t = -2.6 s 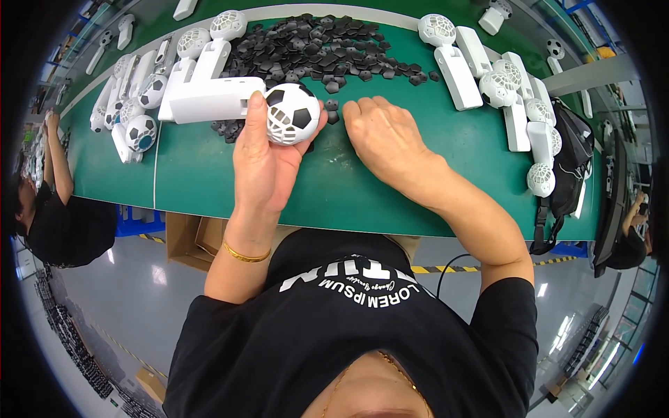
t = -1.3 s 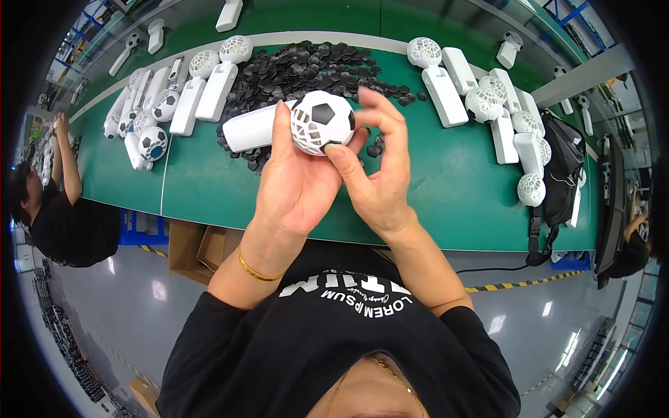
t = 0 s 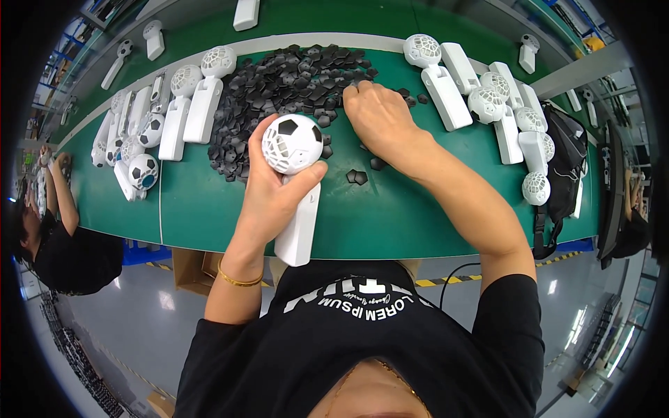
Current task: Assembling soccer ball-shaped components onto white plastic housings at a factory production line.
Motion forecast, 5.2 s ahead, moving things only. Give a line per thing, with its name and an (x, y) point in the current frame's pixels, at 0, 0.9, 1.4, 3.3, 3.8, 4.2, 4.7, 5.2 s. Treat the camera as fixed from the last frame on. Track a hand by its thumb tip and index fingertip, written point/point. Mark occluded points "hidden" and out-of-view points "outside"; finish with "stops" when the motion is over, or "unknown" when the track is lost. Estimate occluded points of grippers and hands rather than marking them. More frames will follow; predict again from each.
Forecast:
white handheld fan with soccer ball head: (297, 183) (321, 182) (328, 180) (319, 2) stops
white handheld fan with soccer ball head: (154, 40) (154, 40) (154, 40) (222, 1) (232, 19) (262, 106) (271, 169) (231, 171)
left hand: (323, 166)/(280, 119) (335, 166)/(295, 125) (341, 162)/(295, 122) (237, 9)/(209, 6) (236, 44)/(223, 24) (242, 161)/(239, 96) (219, 178)/(200, 127) (265, 202)/(253, 155)
right hand: (361, 108)/(361, 99) (346, 153)/(345, 145) (332, 150)/(343, 150) unknown

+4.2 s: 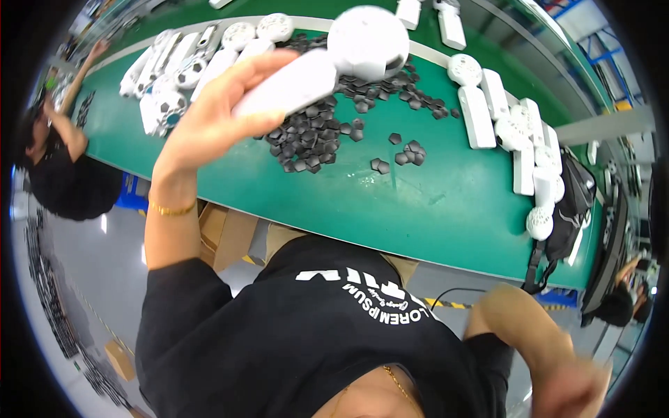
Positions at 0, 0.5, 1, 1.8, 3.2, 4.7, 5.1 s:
white handheld fan with soccer ball head: (324, 69) (312, 130) (271, 123) (309, 112) (301, 121) (308, 140) (280, 121)
black pentagon piece: hidden hidden hidden (361, 164) (336, 168) hidden hidden
left hand: (291, 111)/(303, 55) (262, 122)/(256, 72) (296, 161)/(291, 118) (319, 147)/(325, 112) (322, 158)/(313, 122) (316, 176)/(314, 144) (287, 138)/(294, 120)

